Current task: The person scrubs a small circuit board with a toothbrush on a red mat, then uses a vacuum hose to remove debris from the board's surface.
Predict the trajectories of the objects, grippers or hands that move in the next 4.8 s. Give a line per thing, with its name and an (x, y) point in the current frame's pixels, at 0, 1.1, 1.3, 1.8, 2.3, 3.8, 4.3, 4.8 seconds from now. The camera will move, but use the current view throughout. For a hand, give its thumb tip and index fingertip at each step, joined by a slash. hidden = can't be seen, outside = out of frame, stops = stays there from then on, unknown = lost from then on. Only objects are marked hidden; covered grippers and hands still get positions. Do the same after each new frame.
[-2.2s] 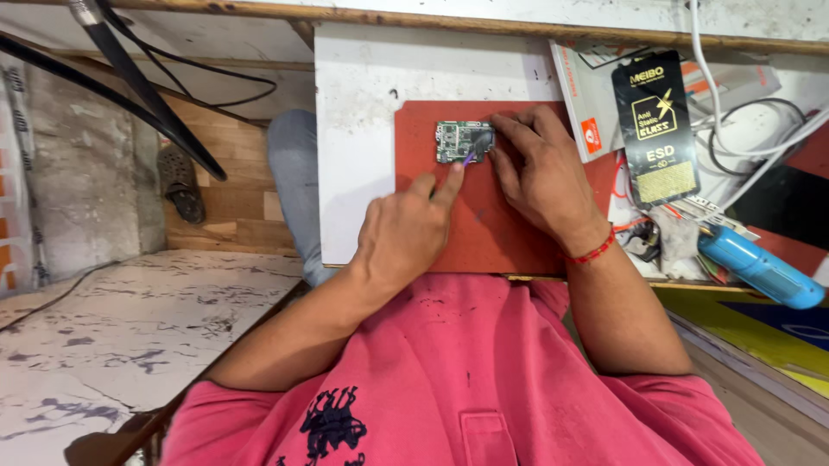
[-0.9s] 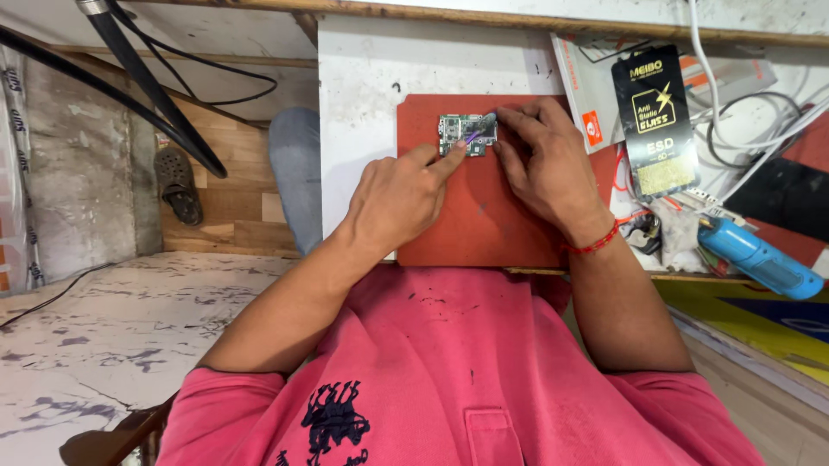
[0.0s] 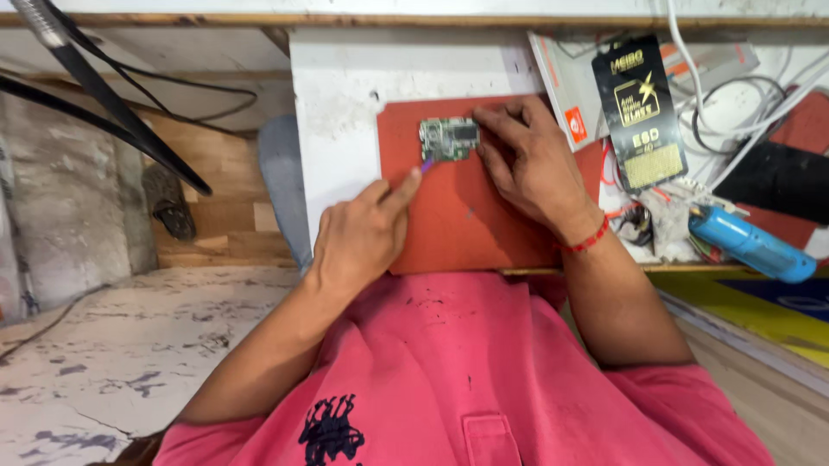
purple toothbrush: (427, 164) (422, 151) (440, 159) (424, 151) (418, 139) (427, 157) (412, 131) (409, 130)
left hand: (406, 200)/(424, 164) (375, 190)/(408, 153) (393, 191)/(429, 155) (390, 189)/(411, 152) (386, 184)/(409, 149) (386, 194)/(415, 159) (384, 185)/(402, 147) (383, 186)/(399, 144)
right hand: (483, 145)/(478, 113) (466, 157)/(471, 106) stops

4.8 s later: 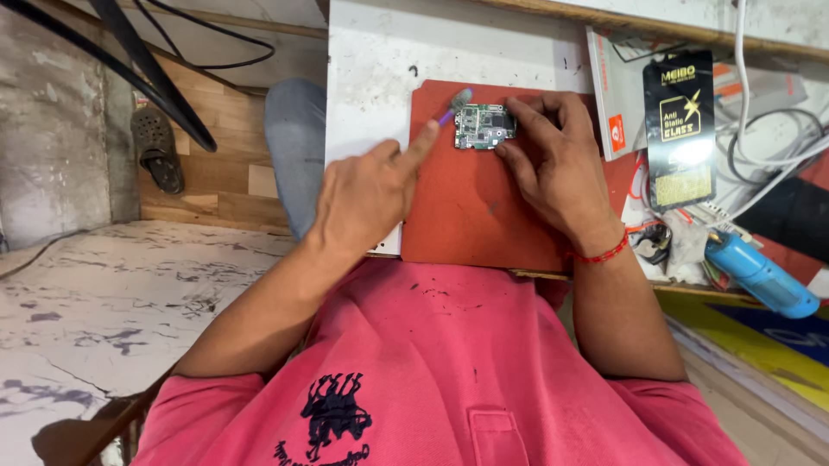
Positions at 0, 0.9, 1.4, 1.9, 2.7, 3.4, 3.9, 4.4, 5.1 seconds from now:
purple toothbrush: (444, 118) (475, 126) (454, 151) (534, 132) (509, 157) (503, 163) stops
small green circuit board: (483, 126) (485, 124) (492, 128) (480, 122) (503, 123) (506, 133) (500, 127) (496, 134) (505, 130)
left hand: (410, 174)/(432, 132) (439, 171)/(466, 136) (444, 163)/(450, 125) (466, 166)/(456, 106) (480, 153)/(471, 104) (485, 165)/(464, 122) (479, 156)/(463, 116) (478, 165)/(464, 117) (481, 163)/(468, 121)
right hand: (500, 149)/(510, 101) (503, 149)/(520, 102) (495, 172)/(501, 137) (547, 175)/(549, 131) (554, 203)/(522, 155) (542, 203)/(511, 155) (531, 209)/(510, 158) stops

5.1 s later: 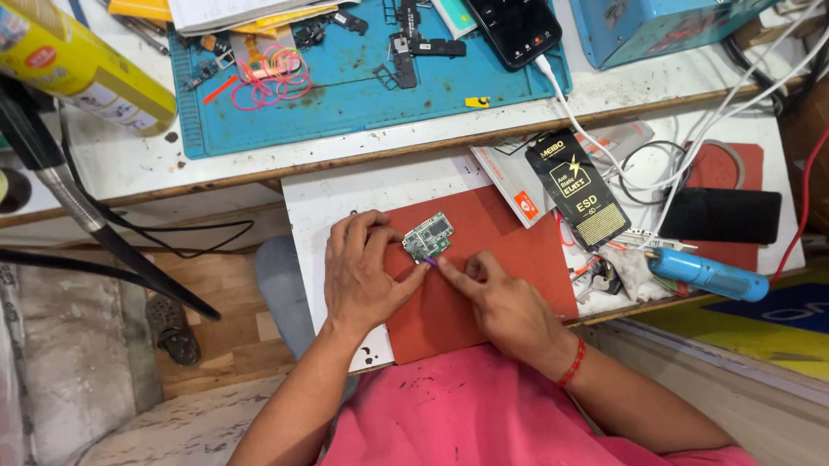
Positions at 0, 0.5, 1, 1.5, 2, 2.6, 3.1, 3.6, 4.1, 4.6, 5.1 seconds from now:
purple toothbrush: (433, 261) (433, 261) (438, 259) (440, 253) (433, 257) (444, 231) (443, 226) (436, 244) (430, 258) (450, 240) (442, 226)
right hand: (477, 286)/(437, 252) (483, 291)/(442, 253) (486, 285)/(445, 253) (484, 278)/(449, 246) (479, 285)/(441, 253) (488, 269)/(454, 235) (489, 264)/(457, 231) (485, 275)/(446, 242) (481, 280)/(440, 252) (498, 283)/(463, 242) (491, 267)/(452, 232)

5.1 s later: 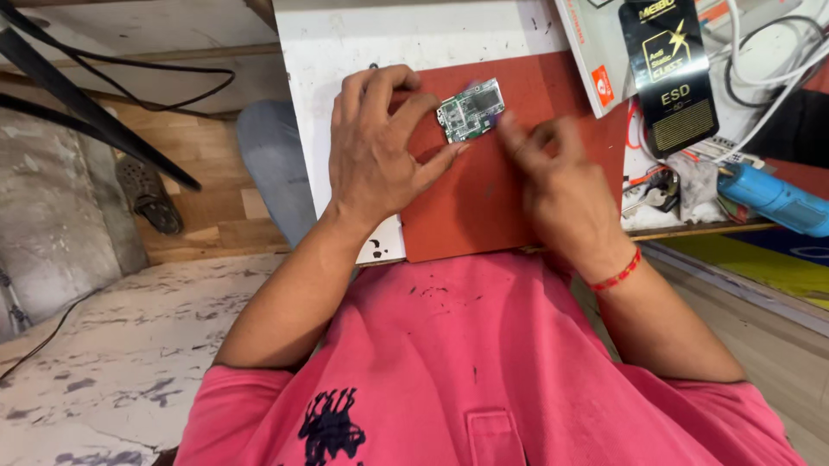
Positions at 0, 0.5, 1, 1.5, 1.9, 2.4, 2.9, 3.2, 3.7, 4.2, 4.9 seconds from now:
purple toothbrush: (494, 114) (471, 149) (471, 149) (475, 157) (503, 120) (476, 140) (474, 144) (496, 124) (519, 113) (502, 103) (506, 101)
right hand: (545, 175)/(505, 124) (525, 187)/(482, 146) (527, 194)/(488, 146) (533, 201)/(486, 152) (539, 175)/(509, 126) (531, 191)/(491, 142) (528, 188)/(487, 142) (539, 174)/(506, 131) (550, 170)/(529, 116) (544, 159)/(512, 114) (542, 159)/(518, 109)

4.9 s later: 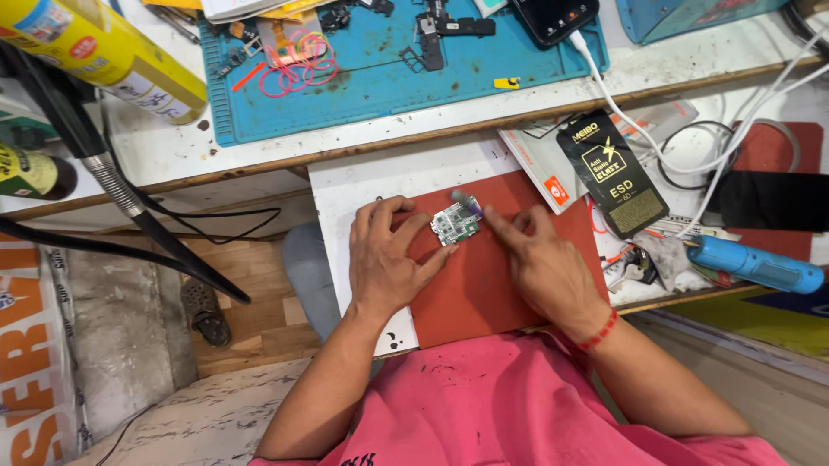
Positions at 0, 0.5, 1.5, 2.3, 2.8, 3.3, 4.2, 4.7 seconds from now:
purple toothbrush: (477, 208) (472, 213) (473, 231) (459, 231) (485, 207) (473, 220) (481, 217) (469, 215)
right hand: (512, 249)/(487, 214) (514, 253)/(484, 218) (524, 267)/(486, 231) (506, 267)/(465, 228) (521, 248)/(489, 211) (518, 255)/(488, 222) (523, 258)/(490, 221) (510, 254)/(477, 221)

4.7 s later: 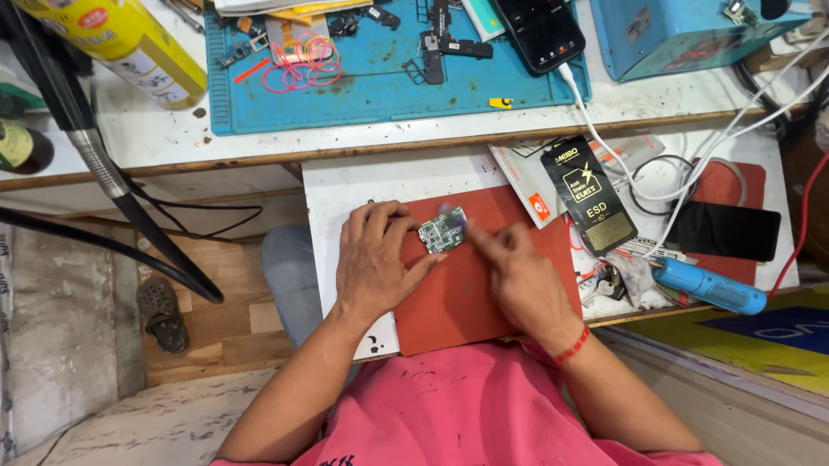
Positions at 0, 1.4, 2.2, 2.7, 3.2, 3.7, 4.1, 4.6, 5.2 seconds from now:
purple toothbrush: (461, 223) (453, 243) (471, 218) (478, 214) (471, 228) (465, 220) (459, 234) (463, 240) (462, 225)
right hand: (497, 263)/(468, 229) (495, 274)/(458, 239) (505, 258)/(477, 223) (503, 252)/(486, 216) (510, 267)/(477, 228) (503, 261)/(471, 224) (497, 274)/(465, 238) (502, 274)/(468, 240) (501, 272)/(471, 235)

